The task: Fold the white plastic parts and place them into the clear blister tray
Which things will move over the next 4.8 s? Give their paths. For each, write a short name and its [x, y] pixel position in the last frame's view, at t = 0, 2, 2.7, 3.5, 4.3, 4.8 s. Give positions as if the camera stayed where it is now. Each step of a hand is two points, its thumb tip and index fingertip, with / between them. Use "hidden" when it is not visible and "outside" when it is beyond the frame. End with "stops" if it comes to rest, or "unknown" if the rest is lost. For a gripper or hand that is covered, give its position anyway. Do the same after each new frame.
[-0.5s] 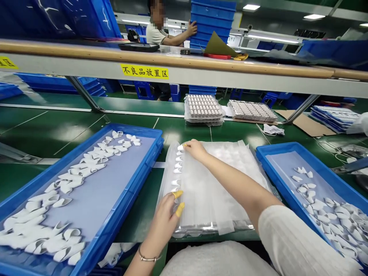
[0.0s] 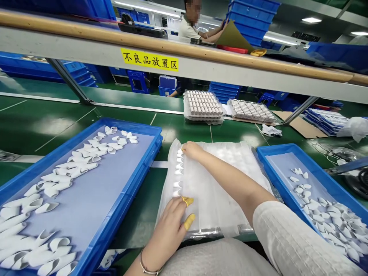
white plastic part: hidden [297, 191] [286, 217] [292, 224] [296, 227] [296, 232]
right hand: [185, 150]/[184, 152] [303, 194]/[296, 195] [293, 217]/[291, 218] [300, 219]/[293, 224] [290, 230]/[304, 237] [304, 224]/[299, 232]

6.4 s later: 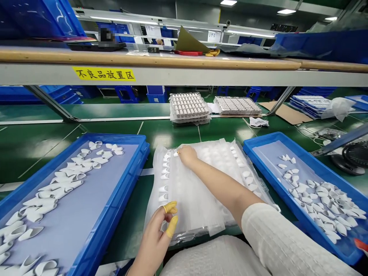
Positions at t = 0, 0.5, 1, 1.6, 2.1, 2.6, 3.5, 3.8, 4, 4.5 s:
white plastic part: hidden hidden [273, 183] [281, 214] [267, 215] [266, 215] [269, 221] [269, 216] [269, 215] [268, 221]
right hand: [180, 154]/[180, 156] [261, 161]/[255, 162] [273, 187]/[267, 185] [278, 212]/[277, 209] [260, 210]/[269, 216] [268, 207]/[269, 216] [272, 200]/[272, 215] [274, 209]/[270, 216] [275, 211]/[266, 213] [267, 211]/[274, 223]

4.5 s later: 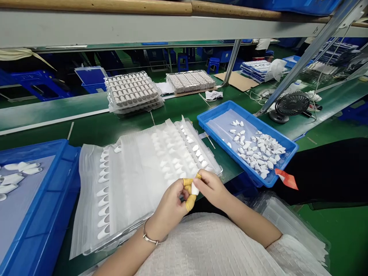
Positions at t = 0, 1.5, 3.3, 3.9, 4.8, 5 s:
white plastic part: [195, 188] [107, 158] [118, 154] stops
white plastic part: hidden hidden [222, 157] [198, 178] [196, 184] [194, 179]
left hand: [192, 196]/[195, 188] [125, 215]/[130, 206] [203, 182]/[196, 177] [201, 186]/[200, 180] [194, 191]/[194, 185] [194, 184]/[197, 179]
right hand: [193, 180]/[201, 187] [112, 155]/[117, 159] [223, 157]/[222, 155] [204, 178]/[202, 179] [194, 176]/[201, 182] [198, 174]/[198, 180]

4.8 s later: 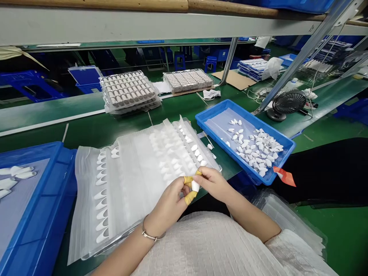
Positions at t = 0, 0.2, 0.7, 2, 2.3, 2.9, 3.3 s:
left hand: [194, 191]/[193, 185] [194, 184]/[196, 179] [193, 190]/[194, 183] [194, 191]/[194, 187] [192, 194]/[195, 189] [190, 193]/[191, 194] [189, 193]/[188, 198]
right hand: [193, 176]/[201, 183] [198, 175]/[198, 180] [190, 186]/[204, 183] [192, 188]/[205, 185] [199, 170]/[202, 183] [199, 176]/[203, 183] [200, 180]/[202, 183]

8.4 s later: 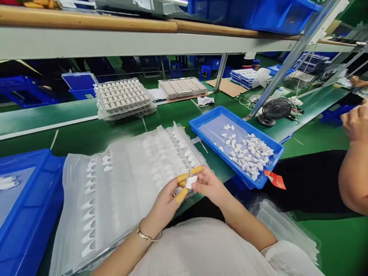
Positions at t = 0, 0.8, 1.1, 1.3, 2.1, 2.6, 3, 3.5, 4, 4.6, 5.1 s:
white plastic part: [191, 182] [191, 194] [190, 192] [194, 195] [193, 196] [192, 192] [197, 191] [193, 182] [190, 189] [187, 192] [104, 175]
white plastic part: [178, 191] [180, 202] [181, 204] [182, 206] [181, 205] [181, 200] [186, 198] [181, 190] [177, 195] [172, 200] [119, 210]
left hand: [188, 188]/[189, 177] [189, 200]/[189, 192] [190, 198]/[193, 194] [194, 204]/[192, 195] [187, 203]/[188, 199] [184, 199]/[187, 198] [191, 197]/[192, 196] [193, 187]/[193, 182] [186, 194]/[187, 192] [184, 196]/[186, 194] [126, 212]/[126, 199]
right hand: [191, 187]/[192, 175] [192, 186]/[196, 190] [197, 192]/[195, 193] [192, 205]/[201, 198] [197, 188]/[200, 194] [194, 189]/[196, 189] [202, 184]/[205, 190] [199, 181]/[197, 184] [190, 175]/[194, 185] [185, 182]/[190, 191] [109, 173]/[116, 177]

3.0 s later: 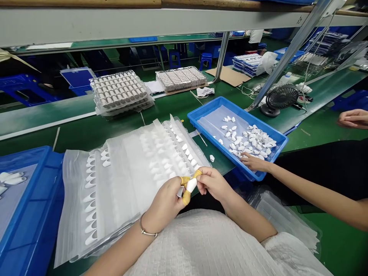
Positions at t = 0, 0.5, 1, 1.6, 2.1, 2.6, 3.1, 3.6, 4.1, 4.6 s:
white plastic part: [191, 185] [188, 175] [184, 183] [181, 185] [100, 170] [101, 173] [105, 171] stops
white plastic part: [180, 192] [175, 184] [171, 189] [165, 194] [114, 204] [94, 211] [139, 191] [163, 190] [160, 188] [164, 195]
left hand: [185, 190]/[186, 190] [186, 181]/[187, 176] [180, 187]/[181, 186] [177, 190]/[180, 188] [120, 206]/[121, 193] [84, 221]/[107, 197] [136, 201]/[146, 183] [160, 199]/[165, 187] [159, 195]/[166, 185] [160, 200]/[163, 197]
right hand: [196, 178]/[199, 183] [193, 175]/[191, 178] [184, 168]/[189, 179] [178, 176]/[184, 184] [103, 168]/[111, 171] [103, 171]/[106, 172] [136, 191]/[147, 195] [161, 175]/[172, 185] [164, 182]/[168, 187] [158, 189]/[174, 190]

